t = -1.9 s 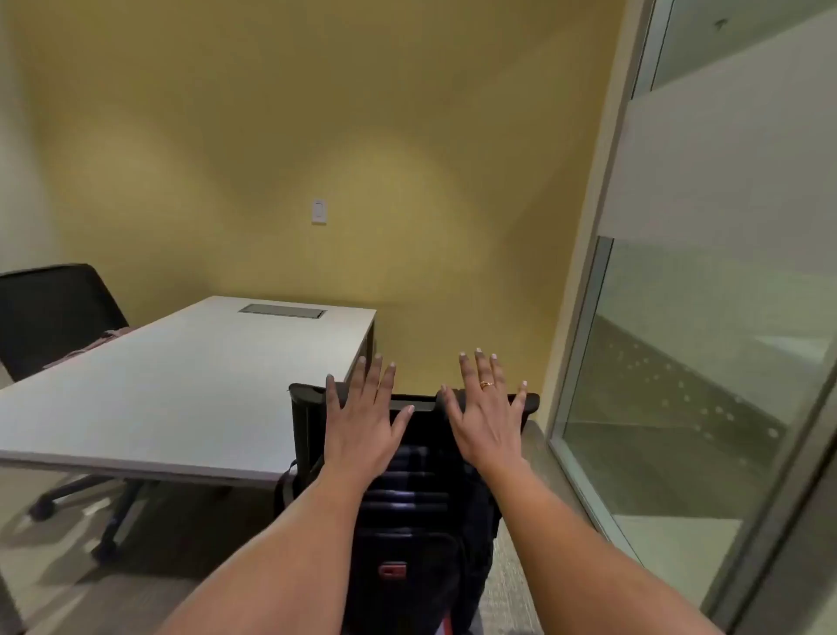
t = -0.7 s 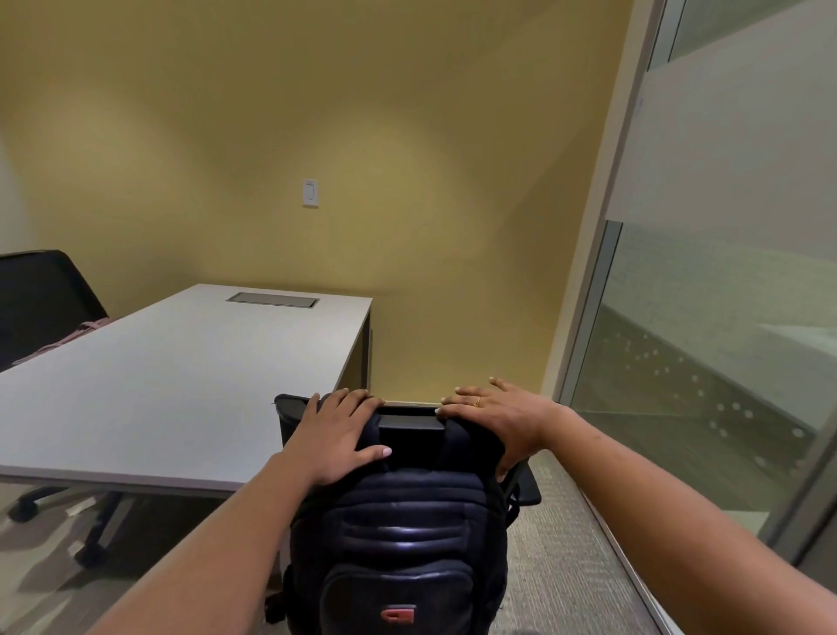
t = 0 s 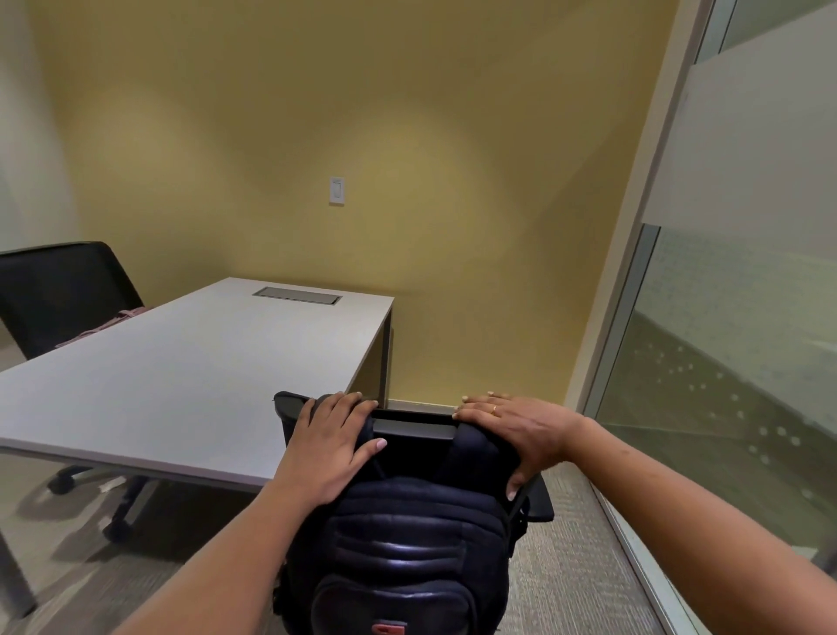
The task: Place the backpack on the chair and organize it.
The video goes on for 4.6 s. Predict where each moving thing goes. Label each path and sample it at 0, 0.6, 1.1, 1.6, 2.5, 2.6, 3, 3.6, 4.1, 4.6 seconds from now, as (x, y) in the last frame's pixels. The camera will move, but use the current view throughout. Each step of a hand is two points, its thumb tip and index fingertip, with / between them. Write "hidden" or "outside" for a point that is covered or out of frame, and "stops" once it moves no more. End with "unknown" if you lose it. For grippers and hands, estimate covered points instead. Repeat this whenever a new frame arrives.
black backpack with red logo: (396, 563) (405, 554) (415, 533) (422, 538) (424, 536) (424, 539) (425, 528) (428, 527) (426, 558) (365, 611)
left hand: (381, 433)/(374, 397) (379, 435)/(368, 392) (383, 435)/(367, 394) (388, 429)/(364, 409) (384, 427)/(356, 423) (385, 427)/(355, 423) (384, 426)/(357, 422) (387, 428)/(356, 421) (398, 426)/(363, 412) (385, 435)/(370, 398)
right hand: (499, 494)/(454, 410) (479, 489)/(479, 422) (502, 484)/(475, 414) (495, 486)/(512, 434) (514, 461)/(542, 433) (514, 465)/(541, 434) (514, 418)/(497, 400) (555, 394)/(560, 417) (550, 445)/(550, 420) (450, 624)/(448, 495)

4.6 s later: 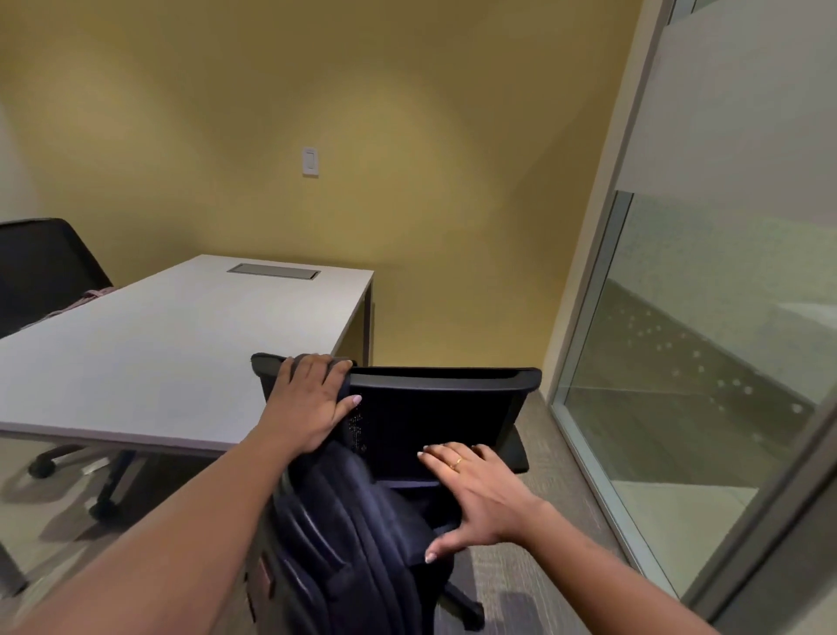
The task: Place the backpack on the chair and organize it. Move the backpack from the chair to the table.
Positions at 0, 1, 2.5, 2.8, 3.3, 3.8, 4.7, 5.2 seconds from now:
black backpack with red logo: (347, 550) (330, 577) (248, 566) (282, 595) outside outside outside (751, 360)
left hand: (361, 391)/(346, 357) (359, 388)/(347, 350) (253, 398)/(238, 427) (286, 407)/(302, 425) (528, 457)/(538, 429) outside outside (749, 307)/(785, 256)
right hand: (426, 554)/(423, 444) (330, 516)/(385, 447) (263, 439)/(310, 428) (314, 444)/(364, 436) (554, 477)/(611, 474) outside outside (776, 304)/(779, 287)

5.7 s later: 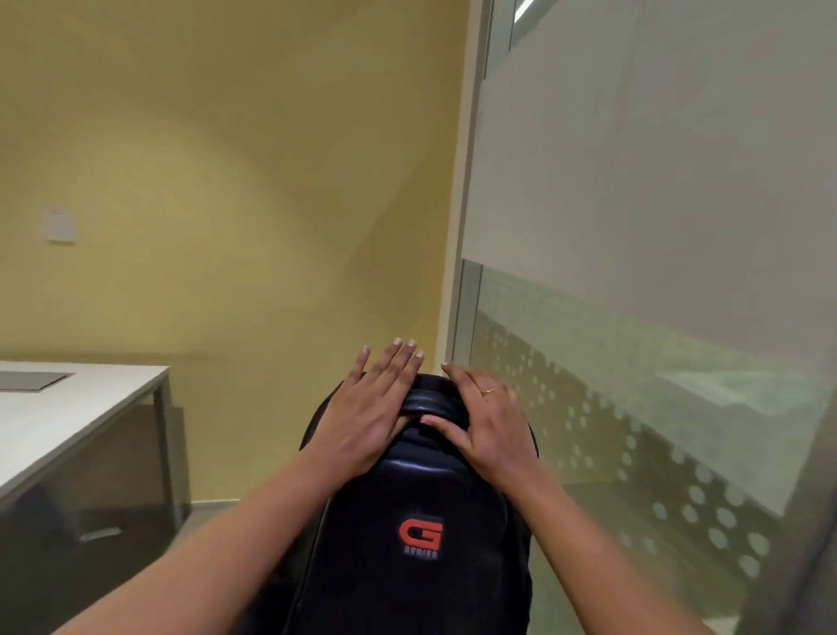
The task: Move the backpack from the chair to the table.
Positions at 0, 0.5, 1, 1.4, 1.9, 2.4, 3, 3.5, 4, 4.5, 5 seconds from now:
black backpack with red logo: (412, 530) (377, 429) (339, 371) (308, 344) (247, 330) (169, 308) (96, 291) (75, 302) (69, 301) (54, 304) (51, 310)
left hand: (400, 424)/(411, 360) (379, 355)/(374, 332) (333, 336)/(330, 319) (300, 296)/(291, 285) (233, 280)/(219, 273) (153, 248)/(139, 239) (67, 235)/(55, 226) (45, 255)/(19, 241) (45, 250)/(9, 238) (34, 256)/outside (41, 256)/(0, 239)
right hand: (423, 411)/(443, 373) (385, 355)/(395, 349) (345, 326)/(342, 304) (306, 300)/(298, 285) (236, 282)/(227, 271) (156, 249)/(148, 241) (72, 230)/(62, 222) (45, 254)/(35, 240) (61, 262)/(76, 254) (32, 263)/(33, 251) (38, 263)/(40, 254)

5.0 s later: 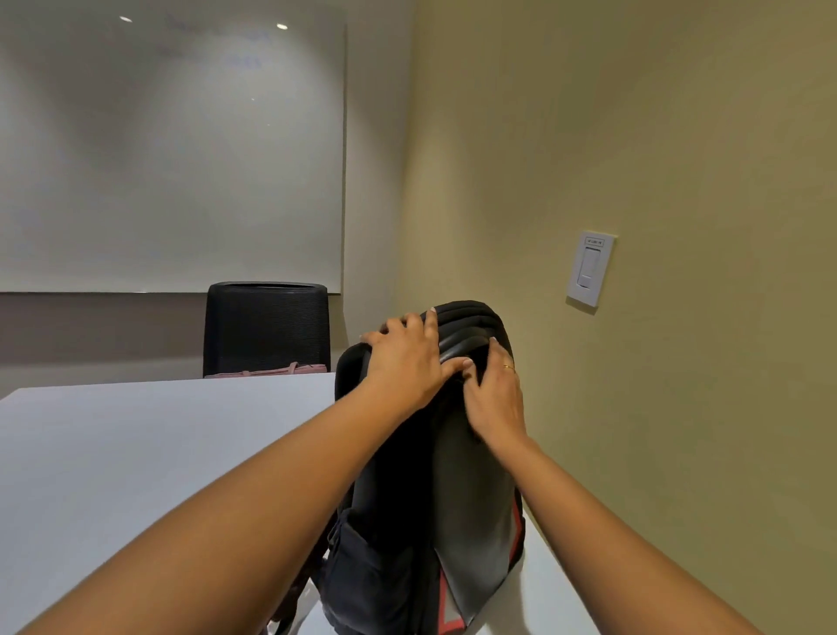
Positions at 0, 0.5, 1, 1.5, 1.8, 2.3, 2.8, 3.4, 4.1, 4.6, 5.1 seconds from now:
black backpack with red logo: (425, 478) (418, 493) (473, 494) (542, 480) (561, 476) (569, 473) (548, 460) (539, 455) (526, 461) (539, 469) (533, 465)
left hand: (466, 352)/(430, 300) (463, 333)/(463, 314) (469, 322)/(469, 309) (564, 338)/(566, 308) (583, 374)/(581, 342) (596, 416)/(589, 379) (515, 387)/(486, 346) (511, 379)/(483, 349) (472, 318)/(454, 322) (505, 433)/(491, 396) (511, 465)/(493, 421)
right hand: (471, 358)/(494, 335) (355, 390)/(459, 339) (458, 412)/(483, 343) (611, 407)/(604, 370) (645, 384)/(646, 339) (638, 423)/(638, 372) (563, 415)/(610, 404) (555, 415)/(550, 438) (504, 374)/(485, 383) (527, 452)/(544, 437) (525, 469)/(531, 420)

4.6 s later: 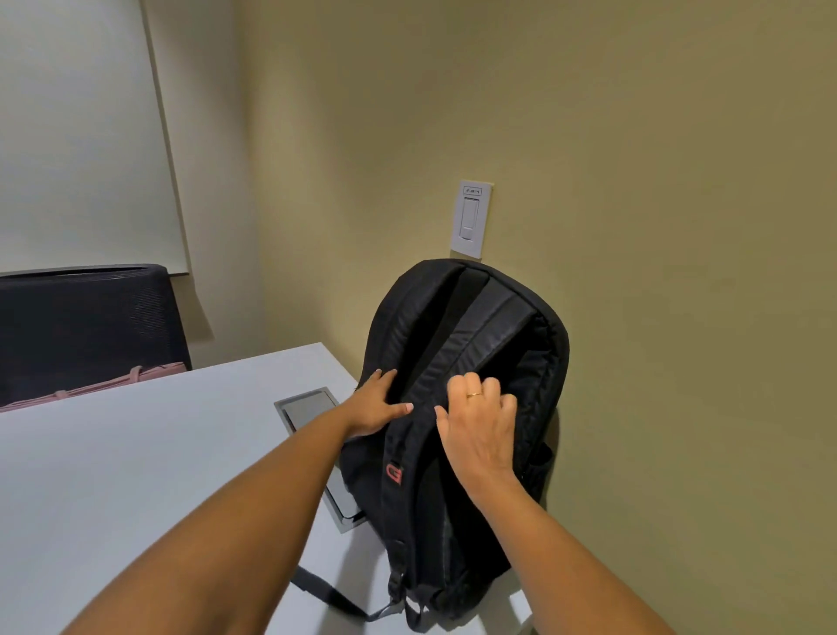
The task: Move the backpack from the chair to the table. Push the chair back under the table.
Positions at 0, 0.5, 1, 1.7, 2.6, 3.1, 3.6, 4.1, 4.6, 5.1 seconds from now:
black backpack with red logo: (451, 432) (437, 411) stops
left hand: (412, 403)/(391, 367) (423, 434)/(397, 393) (421, 478)/(397, 428) outside/(561, 620) unknown
right hand: (438, 419)/(454, 400) (438, 436)/(437, 385) (436, 474)/(441, 414) outside/(662, 610) unknown

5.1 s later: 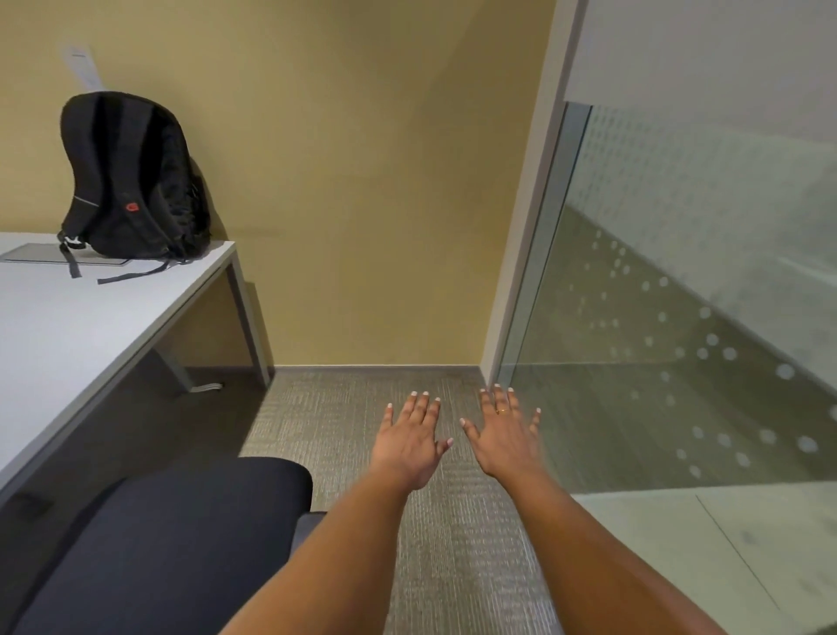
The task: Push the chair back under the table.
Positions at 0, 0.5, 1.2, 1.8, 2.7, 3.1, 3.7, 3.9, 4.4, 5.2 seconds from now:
black mesh office chair: (170, 550) (170, 550) (170, 550) (170, 550) (170, 550) outside outside outside outside (204, 419)
left hand: (452, 432)/(435, 391) (457, 494)/(437, 435) outside unknown
right hand: (462, 412)/(484, 382) (474, 466)/(500, 424) outside outside unknown

